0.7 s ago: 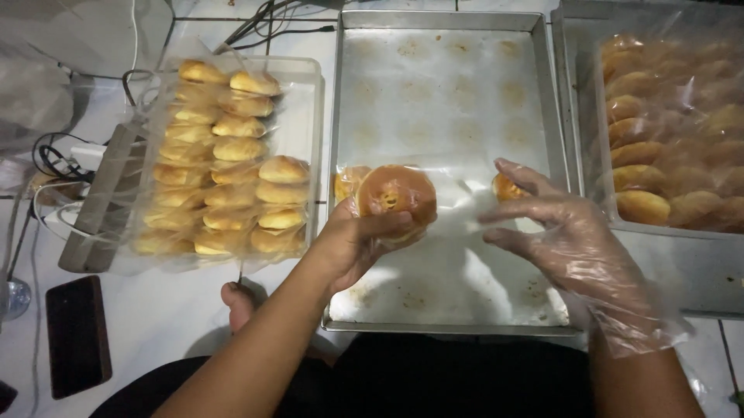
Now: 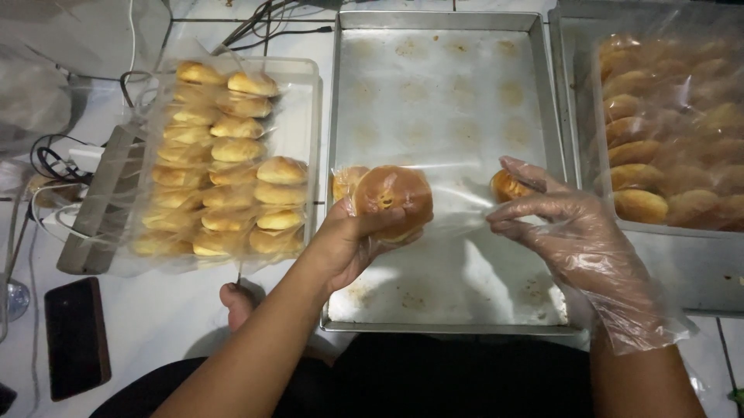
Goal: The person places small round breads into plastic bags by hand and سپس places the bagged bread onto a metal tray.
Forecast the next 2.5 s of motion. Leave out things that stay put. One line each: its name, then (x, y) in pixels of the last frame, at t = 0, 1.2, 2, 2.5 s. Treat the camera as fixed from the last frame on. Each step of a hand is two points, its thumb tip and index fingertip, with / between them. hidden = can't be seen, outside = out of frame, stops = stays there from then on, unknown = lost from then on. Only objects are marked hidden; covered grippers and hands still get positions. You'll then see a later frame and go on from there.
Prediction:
round golden bread bun: (393, 202) (413, 229) (400, 213) (404, 215)
clear plastic bag: (437, 202) (449, 218) (442, 206) (444, 208)
left hand: (397, 214)/(402, 189) (415, 245)/(425, 224) (406, 233)/(409, 202) (412, 236)/(417, 207)
right hand: (497, 232)/(495, 225) (506, 195)/(515, 185) (513, 205)/(508, 201) (478, 222)/(472, 208)

